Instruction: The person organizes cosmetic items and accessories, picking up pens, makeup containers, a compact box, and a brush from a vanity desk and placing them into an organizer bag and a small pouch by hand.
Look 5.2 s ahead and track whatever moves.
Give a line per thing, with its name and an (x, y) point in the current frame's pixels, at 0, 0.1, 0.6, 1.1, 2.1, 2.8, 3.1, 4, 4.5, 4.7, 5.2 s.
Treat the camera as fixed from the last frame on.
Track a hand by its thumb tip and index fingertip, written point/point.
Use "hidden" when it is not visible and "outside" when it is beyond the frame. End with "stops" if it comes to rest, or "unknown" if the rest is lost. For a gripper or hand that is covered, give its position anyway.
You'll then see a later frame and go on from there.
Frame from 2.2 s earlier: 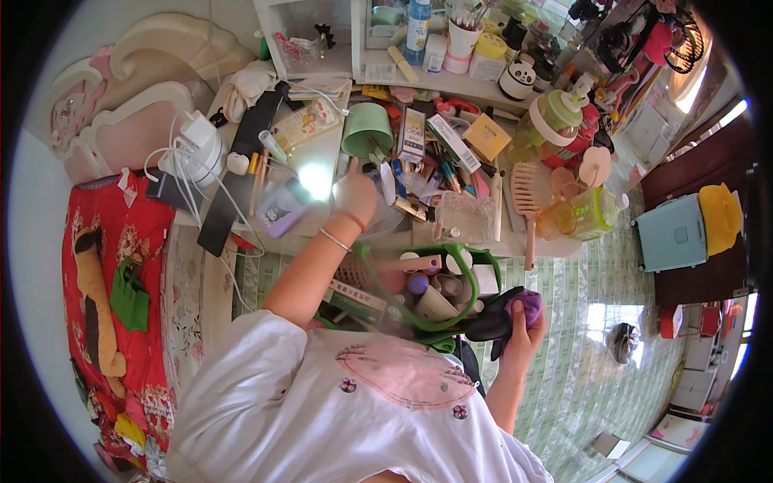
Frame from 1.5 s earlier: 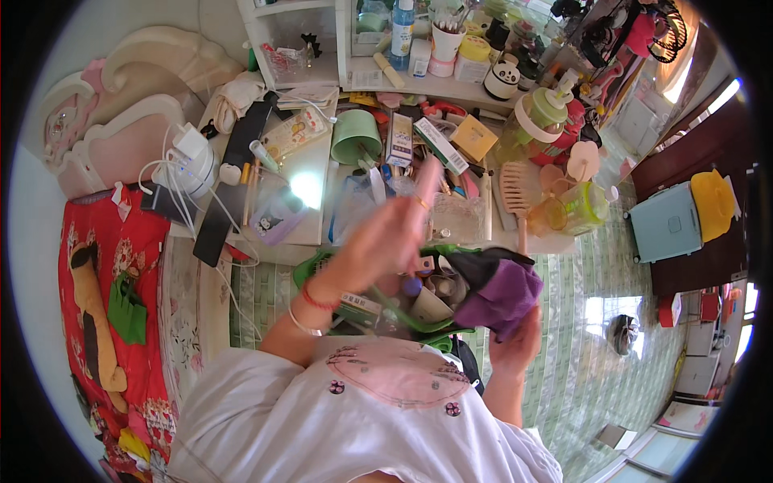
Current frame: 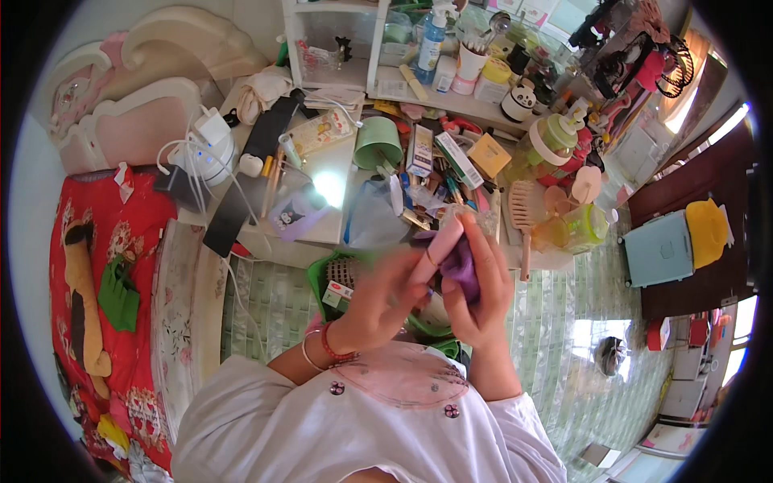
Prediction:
purple and black cloth: (460, 267) (453, 261) (413, 279) (391, 286) (304, 297) (246, 184) (249, 181) (236, 172) (240, 190) (243, 192) (247, 207)
slim pink cosmetic tube: (437, 250) (408, 246) (434, 231) (365, 224) (210, 239) (224, 249) (226, 250) (233, 196) (234, 183) (234, 178) (233, 189)
white charging cable: (236, 185) (236, 185) (236, 185) (236, 185) (236, 185) (200, 128) (206, 126) (237, 127) (227, 148) (239, 151) (258, 138)
left hand: (423, 289)/(423, 253) (417, 282)/(418, 240) (394, 264)/(406, 230) (383, 256)/(369, 203) (218, 238)/(207, 230) (248, 247)/(228, 235) (247, 242)/(224, 232) (246, 196)/(232, 185) (251, 187)/(251, 181) (246, 188)/(244, 179) (233, 191)/(230, 180)
right hand: (454, 281)/(470, 221) (439, 283)/(470, 218) (396, 288)/(411, 246) (374, 286)/(376, 262) (278, 267)/(271, 247) (211, 164)/(217, 163) (216, 165)/(217, 165) (221, 164)/(227, 159) (228, 188)/(225, 177) (245, 188)/(240, 167) (259, 178)/(257, 163)

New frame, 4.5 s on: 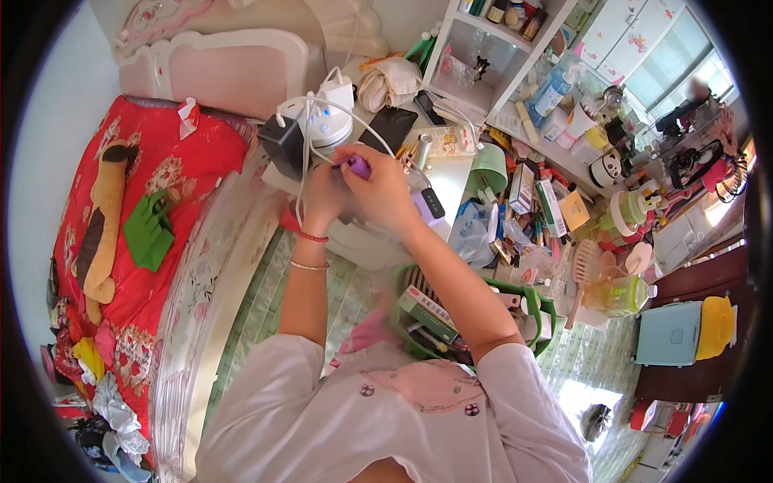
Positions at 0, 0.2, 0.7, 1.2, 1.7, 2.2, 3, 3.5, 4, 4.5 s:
purple and black cloth: (358, 171) (358, 174) (357, 191) (356, 207) (341, 227) (340, 240) (340, 240) (339, 237) (333, 245) (332, 246)
slim pink cosmetic tube: (335, 160) (336, 155) (337, 166) (307, 178) (262, 213) (278, 205) (285, 205) (288, 208) (279, 208) (278, 210)
left hand: (353, 169)/(352, 163) (347, 169)/(346, 159) (336, 168)/(338, 156) (332, 172)/(336, 168) (240, 204)/(255, 195) (251, 199)/(259, 189) (264, 194)/(267, 190) (270, 194)/(270, 194) (258, 200)/(266, 199) (254, 203)/(265, 202)
right hand: (346, 165)/(343, 152) (362, 170)/(362, 147) (362, 163)/(363, 148) (345, 167)/(342, 166) (326, 219)/(319, 199) (321, 229)/(324, 219) (325, 221)/(326, 220) (321, 229)/(325, 223) (332, 237)/(328, 228) (334, 240)/(327, 228)

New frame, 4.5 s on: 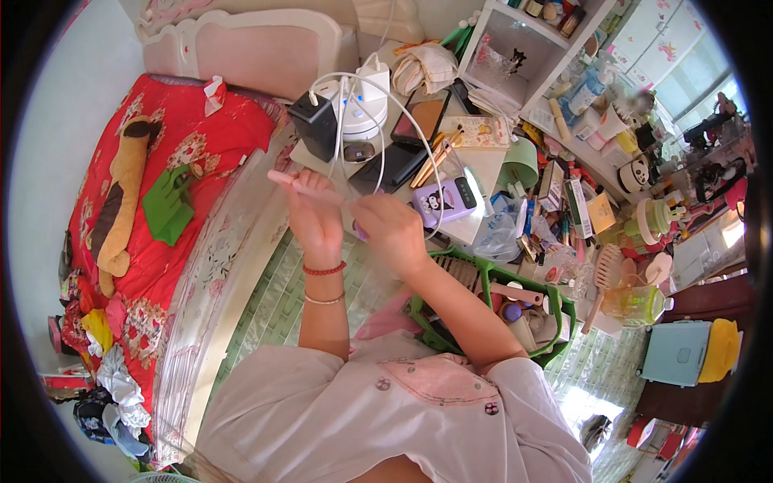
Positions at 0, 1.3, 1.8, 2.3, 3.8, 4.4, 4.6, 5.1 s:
purple and black cloth: (360, 228) (394, 234) (421, 259) (555, 353) (575, 358) (584, 344) (592, 349) (585, 359)
slim pink cosmetic tube: (307, 188) (343, 189) (387, 197) (480, 263) hidden hidden hidden hidden
left hand: (282, 180)/(294, 179) (346, 184)/(339, 170) (396, 202)/(382, 189) (480, 276)/(488, 256) (502, 343)/(500, 337) (494, 235)/(499, 227) (515, 228)/(520, 220) (559, 216)/(561, 218)
right hand: (362, 222)/(356, 210) (388, 220)/(390, 207) (416, 252)/(415, 236) (567, 347)/(570, 341) (586, 350)/(589, 346) (594, 337)/(599, 333) (607, 340)/(609, 337) (600, 350)/(600, 347)

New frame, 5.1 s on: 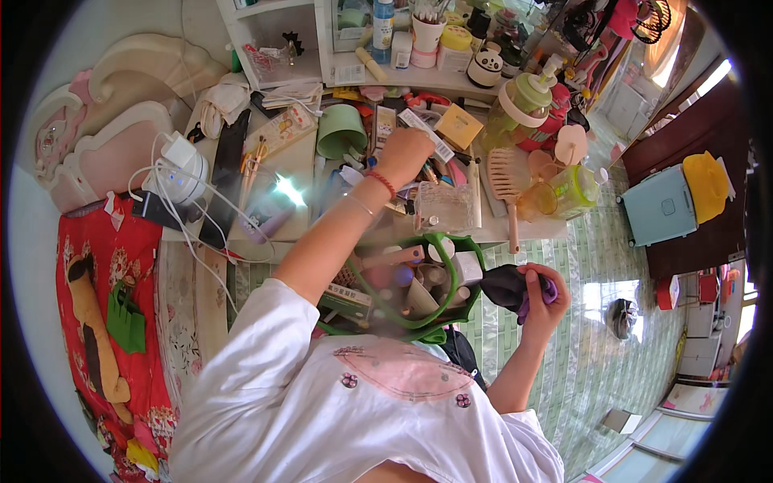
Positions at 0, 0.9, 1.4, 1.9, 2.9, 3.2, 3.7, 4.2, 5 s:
purple and black cloth: (517, 289) (510, 204) (397, 163) (413, 275) (443, 292) (441, 293) (442, 292) (449, 290) (441, 174)
green and white medicine box: (428, 135) (460, 155) (368, 158) (294, 66) (305, 62) stops
blue and white carton: (384, 127) (384, 127) (384, 127) (384, 127) (384, 127) (384, 127) (384, 127) (384, 127) (410, 176)
left hand: (421, 152)/(425, 153) (458, 162)/(457, 146) (369, 163)/(399, 160) (304, 75)/(291, 63) (315, 75)/(310, 61) (307, 77)/(307, 73) (306, 81)/(304, 82) (317, 79)/(308, 72) (410, 207)/(392, 170)
right hand: (530, 271)/(530, 268) (536, 213)/(536, 173) (392, 137)/(397, 104) (432, 262)/(420, 245) (456, 281)/(448, 267) (456, 278)/(447, 266) (458, 278)/(451, 266) (467, 275)/(460, 261) (425, 229)/(427, 191)

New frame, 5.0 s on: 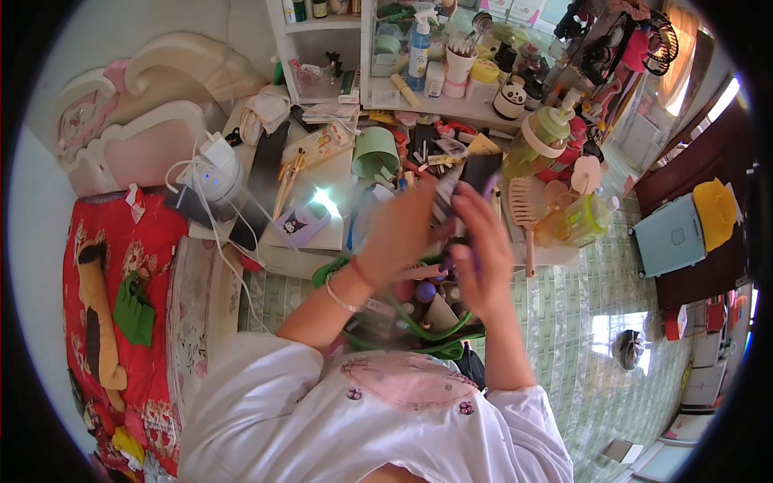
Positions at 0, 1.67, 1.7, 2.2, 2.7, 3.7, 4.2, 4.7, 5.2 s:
purple and black cloth: (476, 193) (467, 282) (467, 283) (443, 319) (443, 331) (434, 334) (444, 327) (479, 317) (486, 322)
blue and white carton: (443, 197) (451, 204) (449, 209) (417, 257) (414, 267) (409, 265) (408, 267) (327, 161) (324, 162)
left hand: (442, 225)/(427, 190) (434, 237)/(420, 190) (426, 237)/(418, 188) (391, 263)/(417, 197) (386, 267)/(419, 208) (385, 262)/(414, 207) (385, 269)/(409, 216) (334, 169)/(325, 131) (323, 153)/(323, 125)
right hand: (458, 242)/(462, 208) (468, 262)/(457, 239) (487, 260)/(468, 236) (433, 315)/(459, 278) (420, 326)/(452, 294) (414, 322)/(447, 295) (435, 316)/(445, 285) (482, 297)/(481, 286) (493, 302)/(493, 294)

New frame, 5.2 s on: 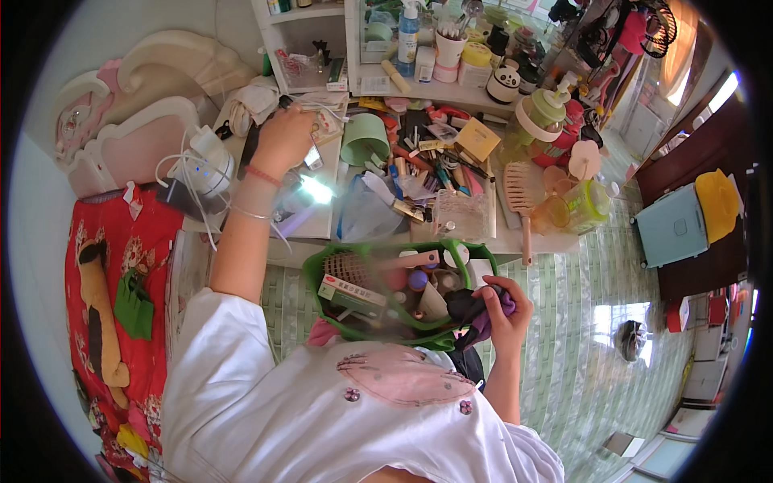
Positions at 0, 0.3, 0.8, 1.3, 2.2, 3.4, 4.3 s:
purple and black cloth: (479, 310) (483, 307) (505, 322) (529, 249) (428, 242) (496, 186) (485, 205)
square yellow box: (477, 140) (477, 140) (479, 145) (480, 214) (397, 208) (394, 274) (424, 275)
left hand: (309, 142)/(309, 114) (373, 129)/(376, 98) (466, 143)/(479, 130) (478, 208)/(478, 170) (370, 206)/(387, 183) (390, 221)/(404, 230) (352, 342)/(348, 328)
right hand: (486, 290)/(486, 281) (494, 289)/(494, 280) (513, 306)/(513, 298) (545, 272)/(555, 219) (456, 215)/(458, 181) (501, 171)/(504, 156) (453, 276)/(446, 251)

